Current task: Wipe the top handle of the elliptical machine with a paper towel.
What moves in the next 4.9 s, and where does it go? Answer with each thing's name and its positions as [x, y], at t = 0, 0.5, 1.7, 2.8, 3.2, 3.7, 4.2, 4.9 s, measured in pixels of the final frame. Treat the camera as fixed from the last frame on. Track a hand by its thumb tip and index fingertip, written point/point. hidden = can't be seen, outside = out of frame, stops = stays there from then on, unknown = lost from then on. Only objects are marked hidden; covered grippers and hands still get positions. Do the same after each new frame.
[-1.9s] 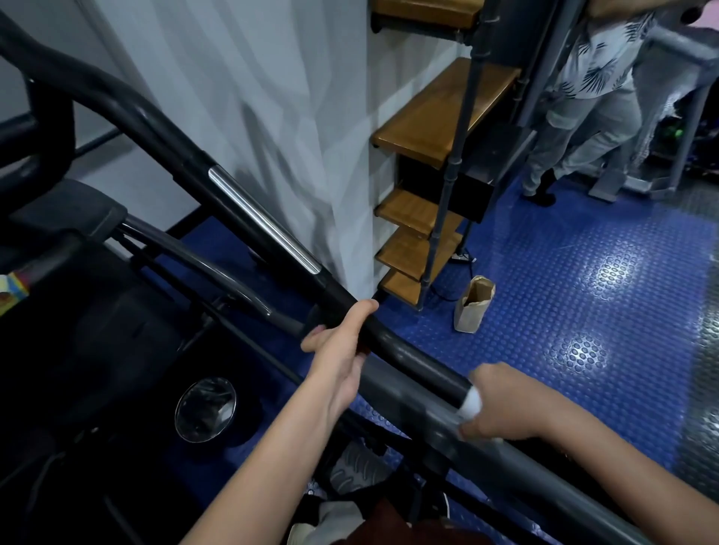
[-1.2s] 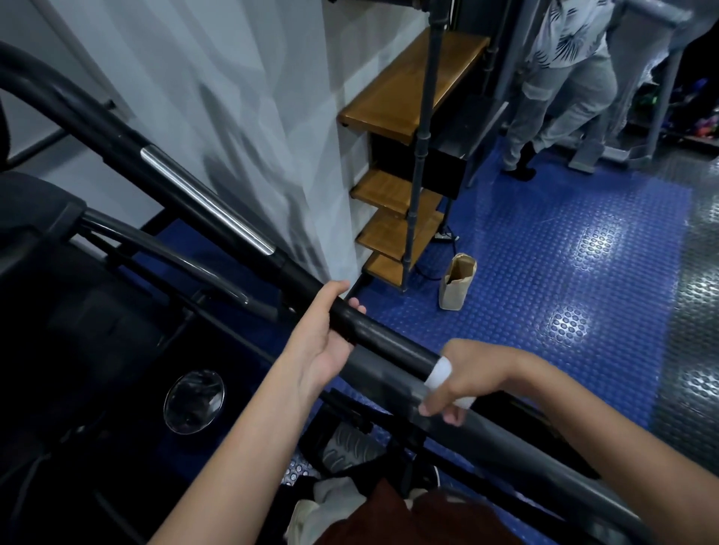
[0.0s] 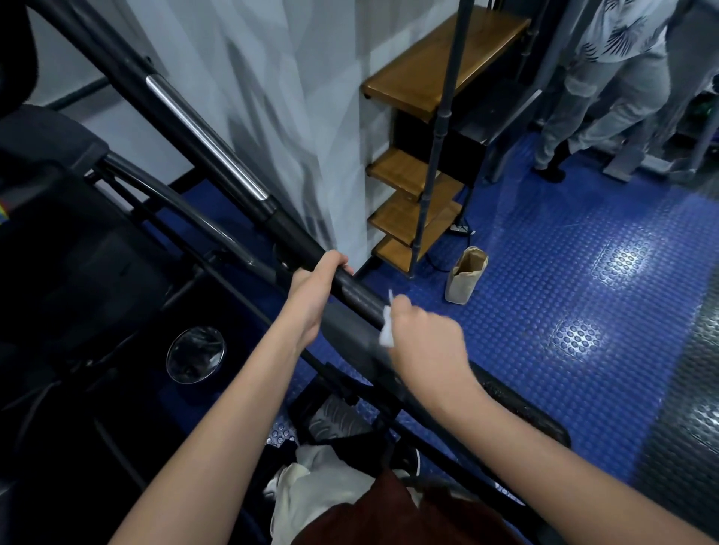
white paper towel: [388, 327] [393, 324] [395, 330] [513, 401] [405, 343] [498, 395] [451, 365] [379, 315]
left hand: [347, 258]/[352, 269] [356, 261]/[354, 267] [362, 263]/[357, 266] [393, 286]/[392, 294] [394, 288]/[389, 297] [392, 290]/[392, 302] [394, 284]/[381, 301] [368, 268]/[364, 278]
right hand: [393, 335]/[404, 332] [365, 353]/[389, 352] [395, 328]/[407, 319] [479, 436]/[516, 447] [409, 338]/[413, 332] [465, 423]/[487, 418] [432, 384]/[452, 382] [371, 330]/[388, 319]

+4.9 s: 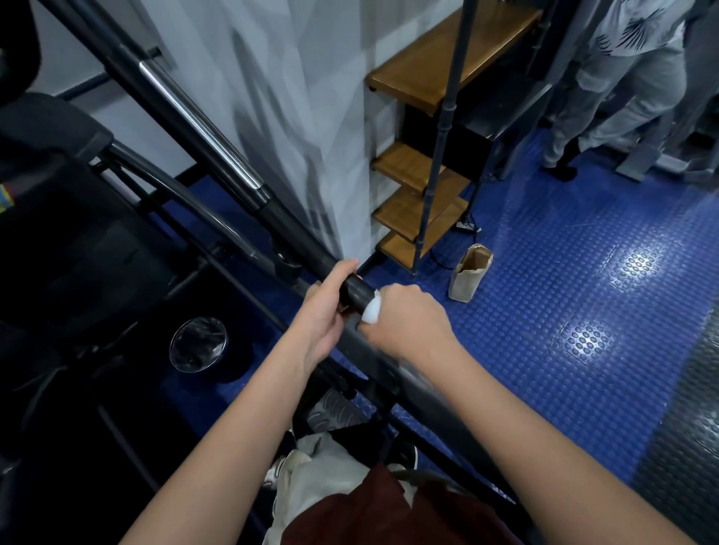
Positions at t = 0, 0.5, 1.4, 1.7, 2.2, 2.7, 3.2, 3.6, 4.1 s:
white paper towel: [372, 308] [474, 377] [449, 362] [392, 328] [482, 381] [467, 379] [410, 336] [495, 399] [404, 331]
left hand: [361, 261]/[359, 271] [364, 265]/[363, 280] [364, 264]/[361, 276] [374, 270]/[369, 282] [380, 281]/[380, 292] stops
right hand: [363, 322]/[380, 313] [433, 403]/[465, 405] [418, 388]/[443, 386] [395, 330]/[404, 319] [441, 413]/[478, 425] [435, 398]/[466, 399] [390, 360]/[407, 359] [459, 418]/[491, 413] [394, 346]/[409, 342]

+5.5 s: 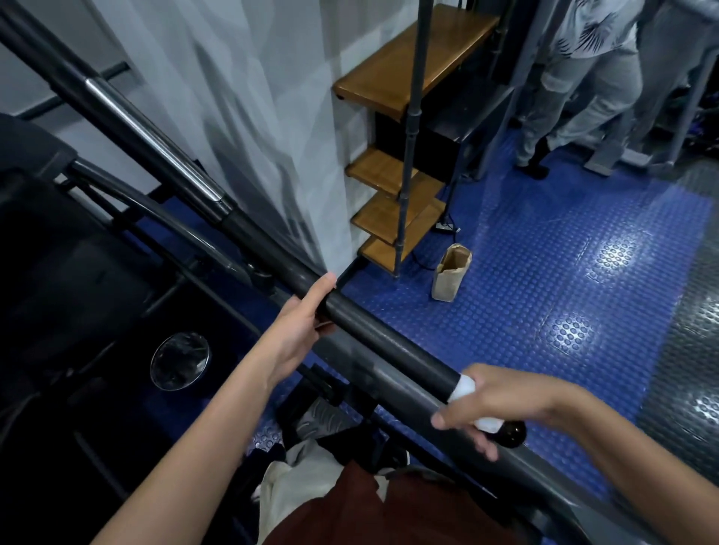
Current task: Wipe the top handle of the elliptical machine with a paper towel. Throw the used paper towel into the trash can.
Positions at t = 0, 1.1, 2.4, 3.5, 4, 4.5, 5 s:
white paper towel: [464, 391] [387, 340] [391, 345] [417, 360] [428, 316] [194, 341] [112, 383]
left hand: [335, 278]/[341, 296] [333, 274]/[334, 285] [332, 276]/[340, 286] [332, 275]/[341, 289] [322, 276]/[327, 297] [185, 355]/[202, 363] [93, 422]/[100, 424]
right hand: [433, 424]/[478, 436] [354, 368]/[386, 369] [367, 357]/[397, 346] [383, 380]/[412, 376] [407, 332]/[424, 327] [194, 336]/[191, 339] [115, 379]/[109, 378]

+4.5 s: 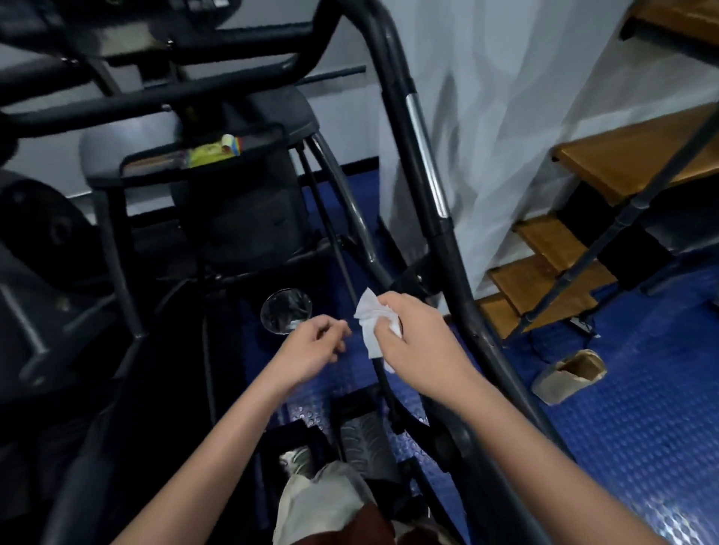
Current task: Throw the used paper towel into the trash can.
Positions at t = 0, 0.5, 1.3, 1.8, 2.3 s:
white paper towel: [375, 323] [279, 313] [289, 312] [279, 305] [280, 319]
left hand: [342, 323]/[349, 337] [251, 332]/[254, 336] [261, 338]/[261, 340] [259, 317]/[261, 319] [267, 318]/[266, 320]
right hand: [379, 319]/[372, 319] [282, 310]/[280, 308] [294, 309]/[292, 308] [287, 305]/[283, 308] [283, 312]/[280, 310]

